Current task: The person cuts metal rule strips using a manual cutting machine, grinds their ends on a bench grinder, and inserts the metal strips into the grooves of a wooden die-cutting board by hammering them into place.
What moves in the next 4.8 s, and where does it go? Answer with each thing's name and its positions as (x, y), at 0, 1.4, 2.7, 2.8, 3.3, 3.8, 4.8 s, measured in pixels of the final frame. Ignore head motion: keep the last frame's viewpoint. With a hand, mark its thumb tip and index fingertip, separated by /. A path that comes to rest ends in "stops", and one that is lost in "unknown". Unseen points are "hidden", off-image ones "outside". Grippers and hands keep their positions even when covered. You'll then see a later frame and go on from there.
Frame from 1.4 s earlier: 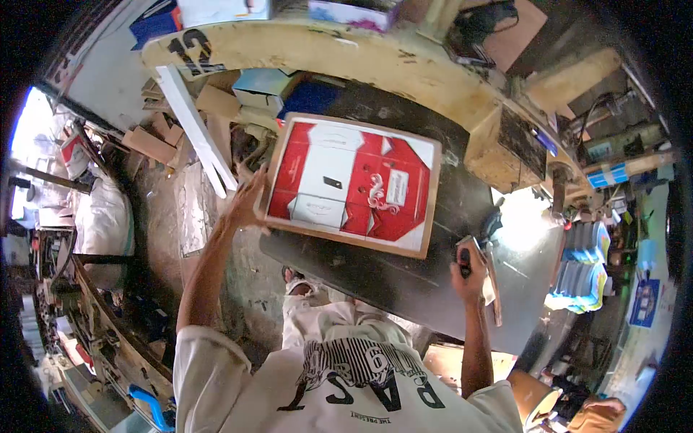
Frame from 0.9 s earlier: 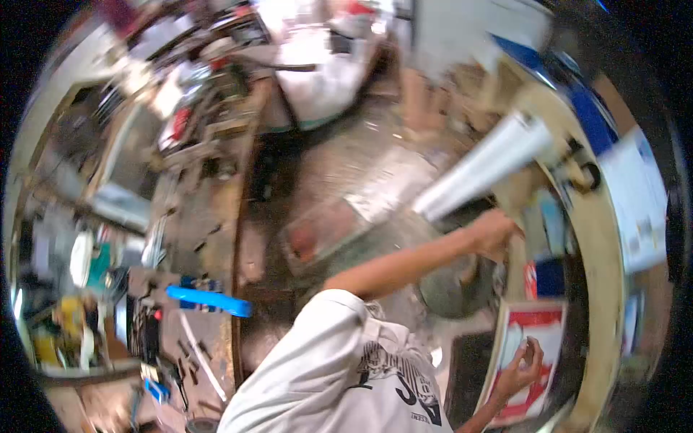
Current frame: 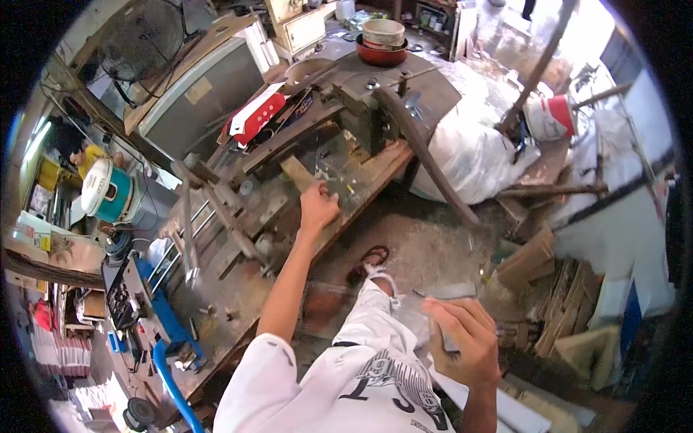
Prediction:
long steel rule strip: hidden (333, 71) (321, 116) (326, 113) (328, 115) (322, 96) outside
manual cutter's long metal lever: (431, 162) (431, 162) (411, 114) (407, 107) (412, 119) (411, 130) hidden
small dark metal offcut: (422, 296) (420, 106) hidden hidden hidden hidden hidden
left hand: (332, 195)/(324, 182) (396, 66)/(394, 66) (310, 113)/(316, 105) (317, 109)/(323, 102) (324, 111)/(329, 106) (324, 86)/(324, 86) outside
right hand: (440, 322)/(434, 306) (423, 104)/(436, 101) (444, 131)/(464, 139) (445, 121)/(467, 124) (448, 138)/(469, 138) (423, 154)/(437, 147) outside

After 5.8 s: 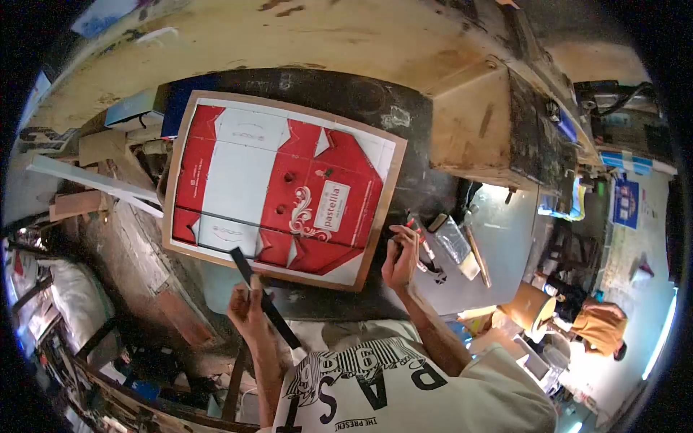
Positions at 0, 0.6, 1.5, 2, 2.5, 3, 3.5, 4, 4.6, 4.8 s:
wooden die-cutting board with red and white print: (284, 189) (270, 183) (300, 218) stops
long steel rule strip: (265, 303) (291, 304) (265, 278) (270, 278) (264, 295) (263, 302) (263, 313) (262, 320) (189, 428) outside
flat metal blade with a hole: hidden hidden hidden (291, 279) (266, 280) (233, 276) hidden hidden (186, 401) hidden
left hand: (254, 284)/(255, 287) (282, 292)/(279, 294) (271, 294)/(262, 274) (278, 296)/(264, 276) (279, 295)/(263, 276) (277, 297)/(262, 278) (281, 297)/(264, 281) (279, 296)/(267, 284) (198, 427)/(194, 430) outside
right hand: (397, 237)/(400, 226) (373, 151)/(373, 138) (326, 269)/(328, 266) (327, 269)/(330, 265) (307, 272)/(308, 268) (261, 264)/(259, 252) (250, 274)/(239, 269) (253, 278)/(244, 272) (194, 386)/(200, 364) outside

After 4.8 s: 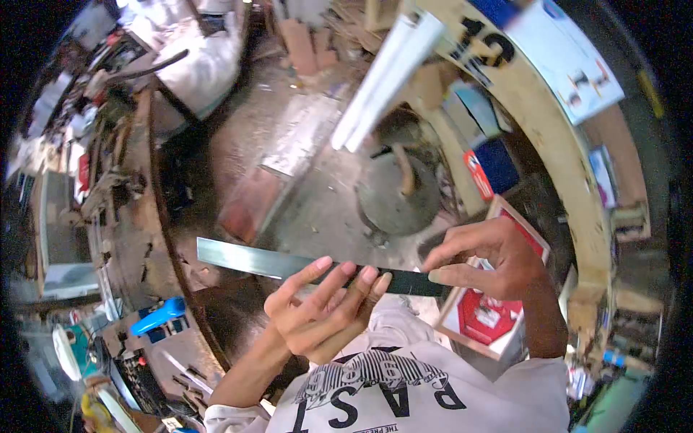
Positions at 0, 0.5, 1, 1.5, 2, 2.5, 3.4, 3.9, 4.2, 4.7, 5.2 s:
long steel rule strip: (319, 271) (176, 71) (153, 36) (86, 129) (93, 136) (99, 128) (99, 126) (99, 126) (100, 126) (99, 127) (96, 133)
manual cutter's long metal lever: (157, 67) (157, 67) (157, 67) (139, 84) (125, 69) (131, 67) (131, 68) (134, 68) (134, 67) (157, 84) (127, 79)
left hand: (366, 282)/(380, 284) (164, 109)/(179, 79) (152, 50)/(152, 45) (87, 135)/(87, 135) (95, 144)/(95, 140) (101, 132)/(101, 128) (101, 131)/(101, 126) (101, 132)/(101, 126) (102, 131)/(102, 128) (101, 131)/(101, 127) (94, 138)/(87, 140)
right hand: (442, 276)/(429, 265) (227, 43)/(224, 42) (172, 22)/(174, 23) (155, 70)/(161, 71) (115, 55)/(128, 46) (114, 55)/(125, 43) (117, 58)/(126, 47) (120, 56)/(129, 44) (123, 54)/(135, 43) (165, 71)/(177, 71) (120, 116)/(115, 119)

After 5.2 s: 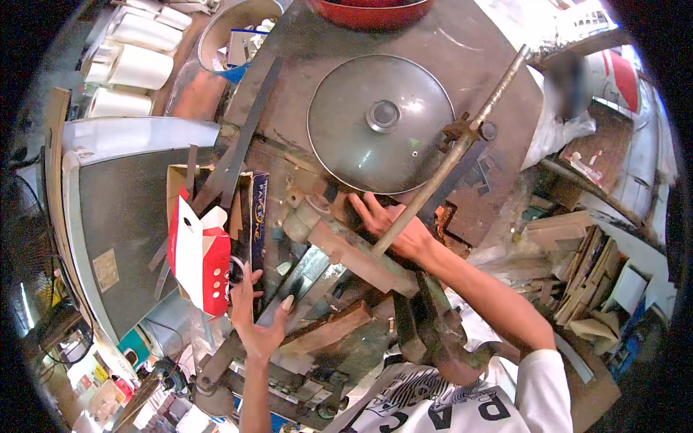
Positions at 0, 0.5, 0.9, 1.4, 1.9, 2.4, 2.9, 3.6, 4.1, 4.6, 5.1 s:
short cut piece of steel rule: (353, 208) (572, 362) outside outside outside outside outside outside outside outside hidden
left hand: (287, 299)/(252, 264) (499, 370)/(514, 352) outside/(555, 432) outside outside outside outside outside outside outside outside
right hand: (376, 225)/(357, 200) (537, 343)/(536, 329) outside/(555, 432) outside outside outside outside outside outside outside outside

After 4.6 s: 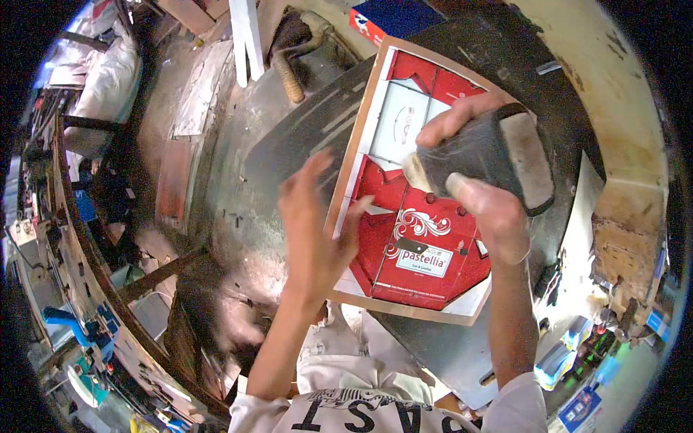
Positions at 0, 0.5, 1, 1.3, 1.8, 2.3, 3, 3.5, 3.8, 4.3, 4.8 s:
wooden die-cutting board with red and white print: (424, 184) (427, 181) (431, 180) (434, 179) (433, 179) (425, 183) (434, 164) (412, 180) (407, 184) (432, 192) (432, 192)
wooden block wrapped in black tape: (482, 160) (454, 198) (447, 186) (444, 201) (448, 189) (447, 199) (479, 283) (549, 323) (538, 301) (495, 331) (495, 331)
left hand: (350, 198)/(328, 164) (309, 275)/(305, 267) (310, 276)/(304, 268) (308, 276)/(303, 269) (313, 275)/(307, 274) (354, 305)/(348, 303) (295, 121)/(296, 104) (290, 262)/(282, 257) (302, 291)/(293, 286) (389, 266)/(383, 246) (429, 251)/(449, 211)
right hand: (456, 175)/(451, 119) (419, 209)/(421, 162) (408, 220)/(425, 169) (457, 183)/(474, 127) (418, 177)/(430, 140) (483, 205)/(488, 157) (451, 277)/(483, 259) (544, 355)/(558, 303) (580, 350)/(583, 300) (490, 292)/(516, 288) (462, 255)/(490, 243)

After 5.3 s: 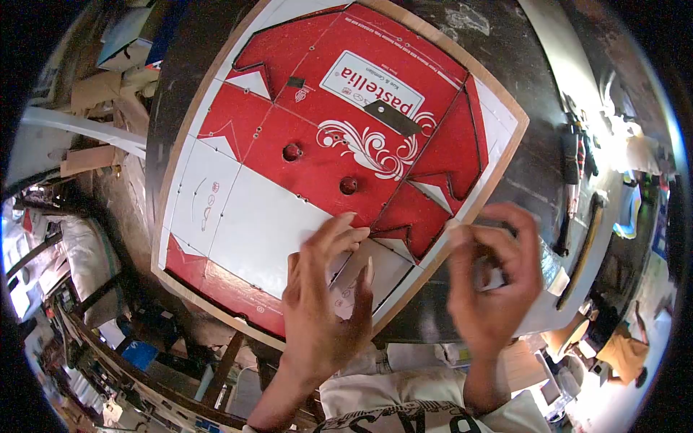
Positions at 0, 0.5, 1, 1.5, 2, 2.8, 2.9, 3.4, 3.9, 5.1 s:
hammer with wooden handle: (581, 251) (581, 251) (581, 251) (581, 251) (581, 251) (581, 251) (581, 251) (596, 250) (516, 265) (481, 293)
left hand: (358, 268)/(342, 213) (379, 259)/(399, 200) (384, 247)/(434, 206) (404, 273)/(455, 245) (489, 167)/(536, 124) (444, 222)/(460, 203) (446, 224)/(455, 199) (462, 230)/(453, 203) (450, 222)/(456, 205) (238, 348)/(239, 334)
right hand: (462, 232)/(488, 216) (421, 236)/(455, 215) unknown

